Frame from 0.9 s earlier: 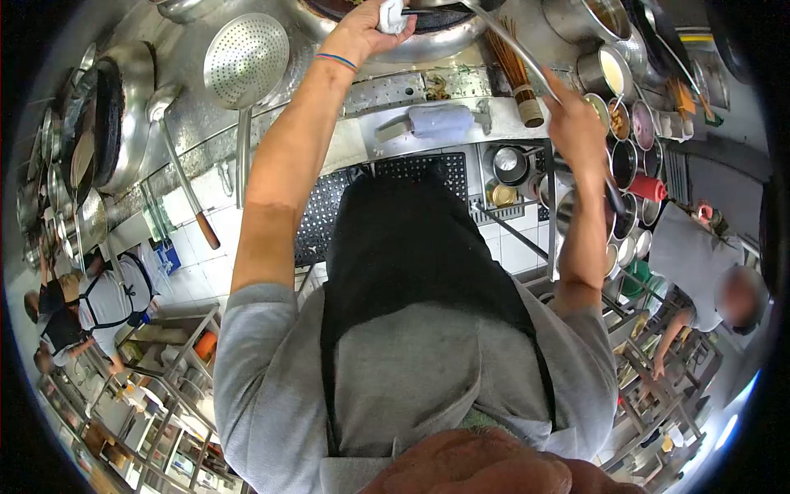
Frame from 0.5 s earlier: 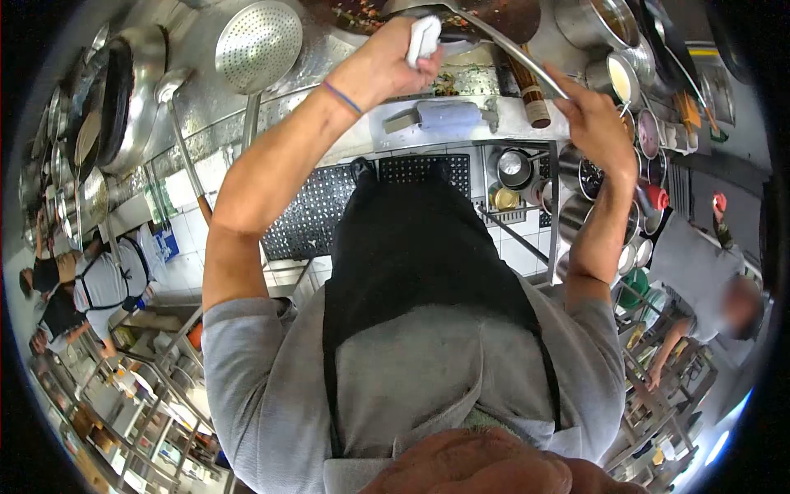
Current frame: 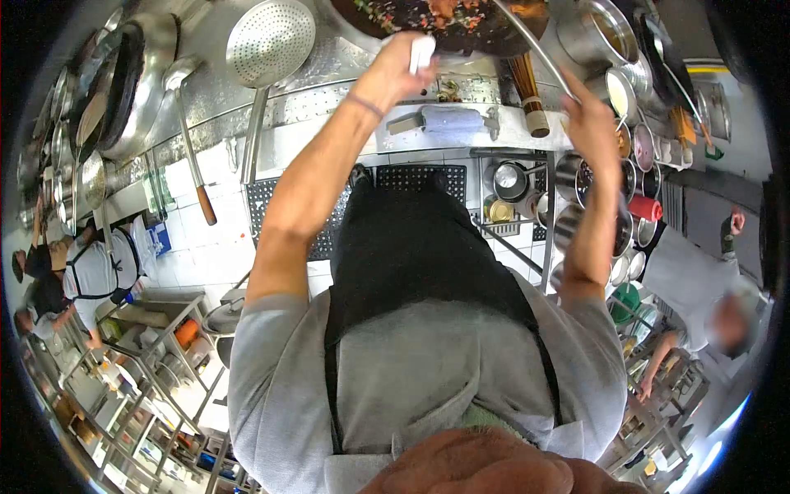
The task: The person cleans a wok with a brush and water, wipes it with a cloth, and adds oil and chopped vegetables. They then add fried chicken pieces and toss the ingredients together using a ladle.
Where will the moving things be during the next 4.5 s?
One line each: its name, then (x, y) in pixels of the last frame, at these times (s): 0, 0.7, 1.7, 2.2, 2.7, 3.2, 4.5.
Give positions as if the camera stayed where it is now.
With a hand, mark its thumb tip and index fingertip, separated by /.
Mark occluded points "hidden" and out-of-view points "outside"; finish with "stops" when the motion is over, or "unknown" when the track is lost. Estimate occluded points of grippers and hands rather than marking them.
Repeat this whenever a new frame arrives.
large black wok: (438, 20) outside outside outside outside (498, 27) (501, 129)
steel ladle with wooden handle: (549, 65) (538, 46) (490, 25) (550, 67) (564, 60) (559, 93) (412, 225)
small white cloth: (422, 53) (409, 31) (427, 100) (438, 32) (433, 39) (446, 106) (354, 73)
fried chicken pieces with vegetables: (442, 9) outside outside outside outside (485, 22) (514, 124)
left hand: (423, 40)/(427, 44) (409, 17)/(413, 24) (431, 70)/(433, 76) (441, 17)/(446, 23) (439, 25)/(446, 34) (456, 87)/(453, 92) (369, 84)/(365, 86)
right hand: (566, 100)/(565, 73) (554, 100)/(559, 74) (511, 59)/(507, 35) (574, 101)/(568, 75) (553, 52)/(549, 56) (550, 67)/(557, 84) (389, 238)/(387, 247)

